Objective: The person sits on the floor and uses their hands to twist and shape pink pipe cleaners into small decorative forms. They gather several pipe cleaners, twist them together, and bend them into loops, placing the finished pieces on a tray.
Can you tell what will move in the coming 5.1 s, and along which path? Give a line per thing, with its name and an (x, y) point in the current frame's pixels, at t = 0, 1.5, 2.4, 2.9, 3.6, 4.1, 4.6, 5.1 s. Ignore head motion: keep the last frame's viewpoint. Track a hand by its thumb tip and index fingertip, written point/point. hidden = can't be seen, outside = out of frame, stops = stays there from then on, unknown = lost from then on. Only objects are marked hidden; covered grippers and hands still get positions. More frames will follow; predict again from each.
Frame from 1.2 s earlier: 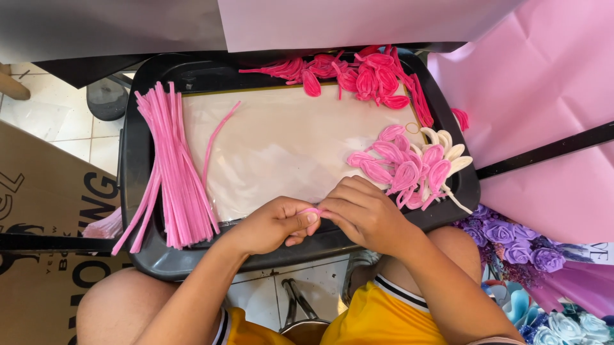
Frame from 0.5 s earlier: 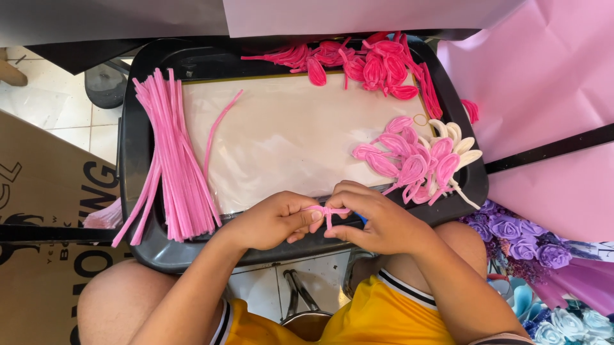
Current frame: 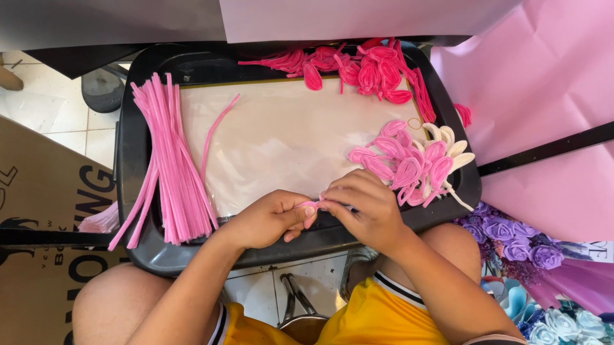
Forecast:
pink looped pipe cleaner petal: (310, 205) (306, 194) (294, 213) (287, 214) (289, 225) (283, 234) (280, 230) (281, 238)
left hand: (310, 208)/(308, 230) (309, 198)/(307, 216) (290, 217)/(293, 235) (278, 220)/(281, 236) (281, 228)/(280, 247) (273, 235)/(274, 255) (272, 233)/(267, 252) (273, 239)/(269, 259)
right hand: (320, 201)/(320, 196) (319, 191)/(317, 188) (310, 216)/(317, 219) (309, 222)/(328, 226) (308, 230)/(332, 248) (304, 235)/(299, 239) (302, 233)/(298, 238) (299, 243)/(297, 233)

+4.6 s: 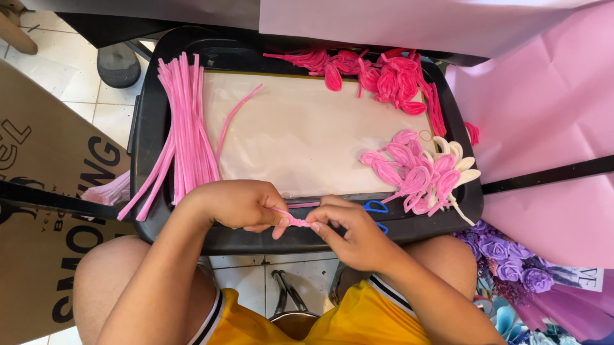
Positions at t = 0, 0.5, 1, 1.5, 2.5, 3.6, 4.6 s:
pink looped pipe cleaner petal: (291, 219) (291, 227) (314, 171) (324, 184) (325, 193) (338, 189) (335, 191)
left hand: (282, 222)/(275, 240) (283, 228)/(276, 246) (316, 175)/(317, 165) (323, 184)/(325, 195) (312, 193)/(319, 204) (327, 211)/(332, 220) (327, 209)/(332, 218)
right hand: (312, 225)/(308, 229) (309, 234)/(308, 224) (319, 196)/(319, 216) (313, 193)/(318, 219) (326, 198)/(338, 216) (327, 188)/(329, 198) (326, 195)/(321, 191)

